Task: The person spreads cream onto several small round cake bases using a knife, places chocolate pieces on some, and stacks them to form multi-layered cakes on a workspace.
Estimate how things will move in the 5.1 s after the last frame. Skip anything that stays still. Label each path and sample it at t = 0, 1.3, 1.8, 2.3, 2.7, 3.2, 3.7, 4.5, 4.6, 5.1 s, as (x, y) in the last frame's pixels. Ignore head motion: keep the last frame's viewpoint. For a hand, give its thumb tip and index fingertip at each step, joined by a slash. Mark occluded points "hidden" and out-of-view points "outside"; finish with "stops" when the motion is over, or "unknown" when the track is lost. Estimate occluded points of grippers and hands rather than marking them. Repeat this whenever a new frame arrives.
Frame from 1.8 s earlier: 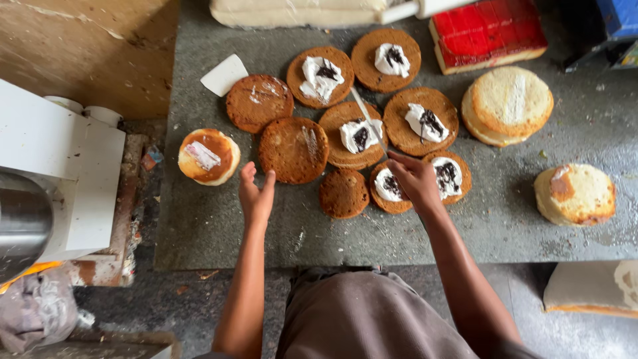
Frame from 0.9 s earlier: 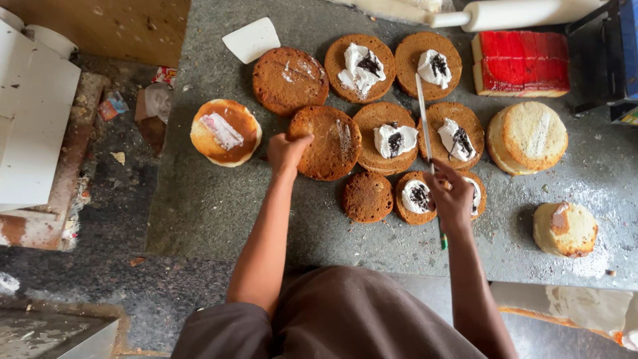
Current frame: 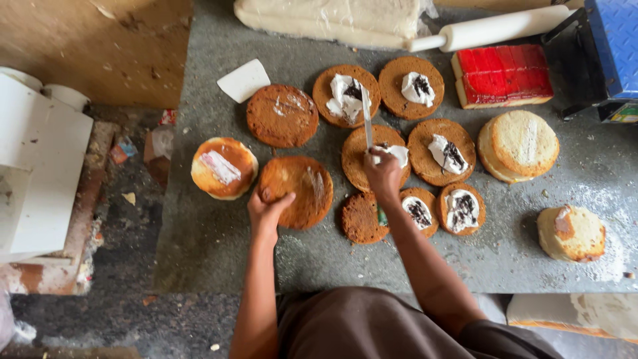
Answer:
long knife with green handle: (372, 152) (353, 145) (360, 146) (370, 155) (370, 140) (351, 165) (367, 143) (354, 151) (361, 148) (367, 152)
left hand: (293, 192)/(278, 175) (246, 138)/(234, 126) (243, 122)/(224, 129) (244, 122)/(224, 134) (245, 121)/(228, 130) (248, 121)/(231, 133) (244, 120)/(228, 130) stops
right hand: (369, 156)/(373, 150) (354, 149)/(355, 143) (361, 156)/(363, 151) (358, 168)/(359, 164) (361, 150)/(361, 151) (353, 171)/(357, 164) (357, 151)/(359, 152) (354, 159)/(353, 154) (361, 157)/(361, 157) (363, 163)/(363, 165)

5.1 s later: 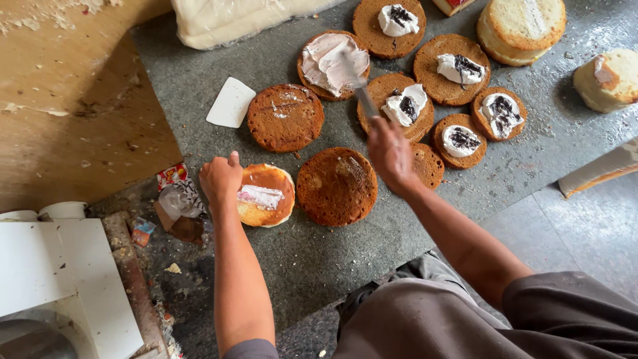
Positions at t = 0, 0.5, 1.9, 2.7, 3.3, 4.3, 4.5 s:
long knife with green handle: (373, 116) (363, 127) (442, 66) (424, 52) (404, 65) (418, 62) (433, 53)
left hand: (233, 152)/(226, 167) (232, 154)/(229, 165) (222, 161)/(221, 167) (370, 140)/(350, 140) (350, 145)/(328, 147) (348, 135)/(322, 154) (348, 135)/(321, 153)
right hand: (376, 128)/(374, 129) (366, 140)/(363, 133) (443, 71)/(442, 66) (430, 57)/(421, 57) (409, 63)/(404, 65) (430, 60)/(424, 62) (443, 58)/(436, 60)

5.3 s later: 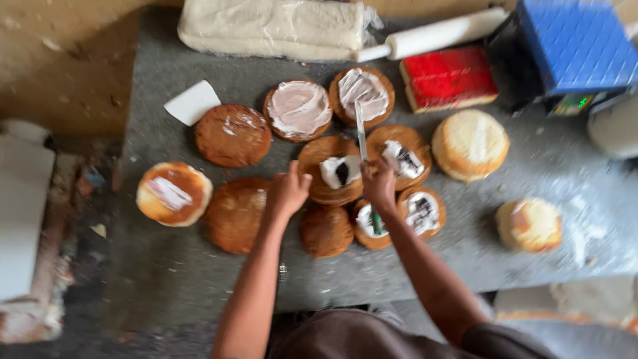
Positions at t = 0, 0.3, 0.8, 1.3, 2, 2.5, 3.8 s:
long knife with green handle: (365, 163) (387, 170) (373, 149) (387, 151) (363, 159) (384, 138) (392, 163)
left hand: (306, 172)/(293, 159) (305, 185)/(294, 164) (293, 188)/(292, 191) (292, 183)/(287, 176) (291, 181)/(285, 176) (293, 182)/(284, 182) (299, 182)/(282, 188)
right hand: (362, 158)/(365, 160) (382, 171)/(384, 166) (370, 150)/(373, 149) (389, 159)/(389, 145) (369, 167)/(377, 164) (381, 144)/(381, 142) (388, 173)/(385, 169)

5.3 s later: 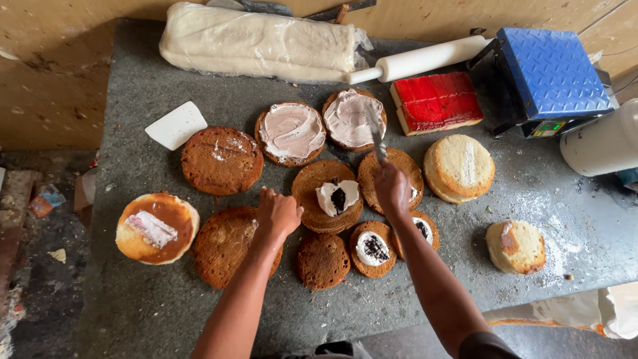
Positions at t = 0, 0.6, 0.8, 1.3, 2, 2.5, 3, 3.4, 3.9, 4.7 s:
long knife with green handle: (384, 163) (361, 153) (378, 158) (376, 178) (350, 268) (350, 253) (359, 268) (361, 270) (313, 257) (326, 270)
left hand: (302, 208)/(288, 214) (299, 208)/(282, 216) (299, 210)/(282, 217) (295, 203)/(279, 216) (292, 206)/(277, 218) (296, 205)/(284, 210) (262, 225)/(261, 212) (236, 224)/(232, 210) (256, 214)/(234, 219) (255, 212)/(230, 223)
right hand: (380, 166)/(378, 165) (368, 161)/(361, 157) (377, 161)/(373, 155) (375, 187)/(370, 189) (349, 277)/(351, 269) (353, 265)/(358, 257) (354, 272)/(355, 270) (354, 281)/(352, 280) (309, 262)/(315, 259) (323, 268)/(329, 264)

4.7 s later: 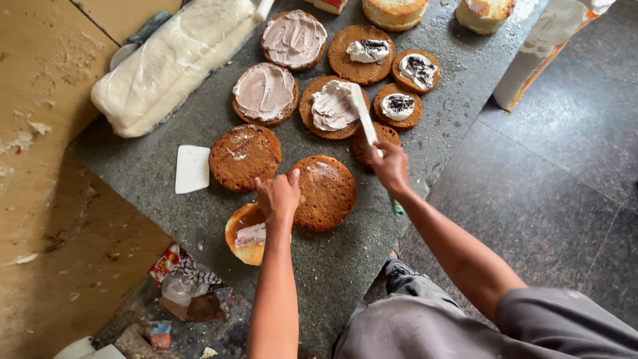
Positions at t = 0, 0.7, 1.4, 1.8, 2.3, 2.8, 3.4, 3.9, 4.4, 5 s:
long knife with green handle: (376, 149) (362, 150) (367, 156) (371, 157) (367, 150) (373, 153) (378, 124) (375, 133) (369, 144) (383, 137)
right hand: (372, 149)/(373, 144) (362, 160)/(360, 154) (364, 159)/(362, 153) (373, 157)/(370, 154) (372, 162)/(375, 162) (371, 155)/(372, 152) (375, 126)/(375, 123) (373, 146)/(372, 141) (373, 149)/(368, 146) (384, 142)/(383, 141)

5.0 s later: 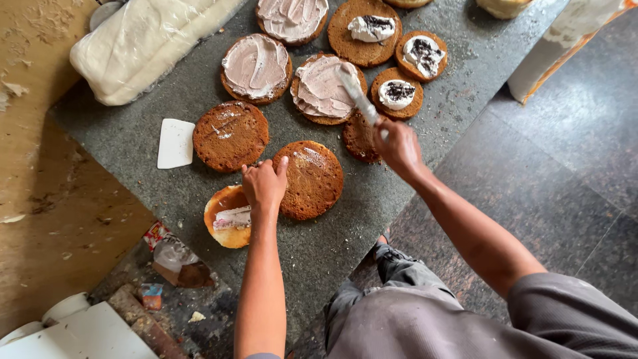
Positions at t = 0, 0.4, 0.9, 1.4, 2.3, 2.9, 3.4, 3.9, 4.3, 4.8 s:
long knife with green handle: (378, 126) (373, 155) (352, 148) (358, 123) (376, 132) (384, 129) (364, 140) (367, 150) (362, 140) (447, 125)
left hand: (284, 158)/(273, 173) (287, 159)/(277, 175) (289, 158)/(280, 178) (288, 159)/(277, 171) (288, 157)/(275, 168) (291, 159)/(276, 170) (290, 159)/(275, 169) (289, 157)/(275, 168) (289, 155)/(277, 168) (276, 144)/(271, 168)
right hand: (378, 131)/(378, 130) (375, 161)/(373, 156) (350, 151)/(352, 146) (359, 134)/(359, 125) (378, 137)/(376, 130) (385, 140)/(383, 137) (368, 152)/(367, 143) (371, 152)/(371, 149) (366, 144)/(365, 148) (449, 131)/(447, 123)

